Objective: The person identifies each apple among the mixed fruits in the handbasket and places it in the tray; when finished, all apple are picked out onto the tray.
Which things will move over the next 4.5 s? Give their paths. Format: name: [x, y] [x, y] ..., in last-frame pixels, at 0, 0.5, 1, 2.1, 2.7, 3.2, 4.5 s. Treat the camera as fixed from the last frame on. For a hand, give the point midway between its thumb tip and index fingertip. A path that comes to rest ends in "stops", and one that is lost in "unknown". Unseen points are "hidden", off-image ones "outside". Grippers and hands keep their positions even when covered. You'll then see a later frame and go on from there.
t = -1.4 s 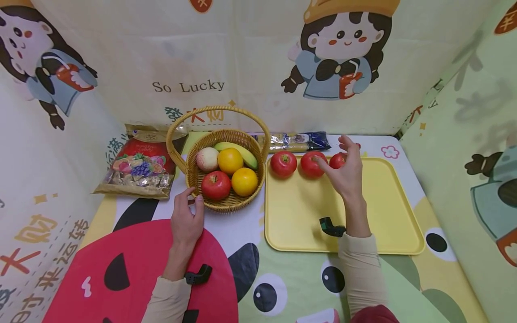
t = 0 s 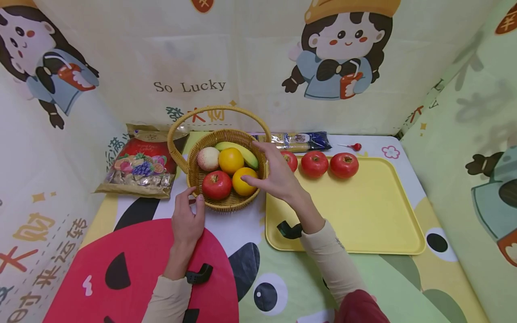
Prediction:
red apple: [217, 186] [217, 186] [217, 186] [211, 187] [210, 186] [215, 183] [272, 178]
right hand: [247, 161] [228, 169] [213, 178] [208, 190] [207, 187] [211, 185] [267, 182]

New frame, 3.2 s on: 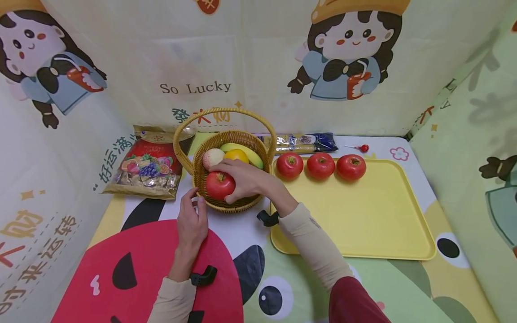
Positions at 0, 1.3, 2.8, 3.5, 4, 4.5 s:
red apple: [220, 185] [277, 180] [356, 164] [384, 165] [386, 169] [383, 172]
right hand: [216, 187] [272, 184] [357, 159] [387, 161] [392, 166] [388, 170]

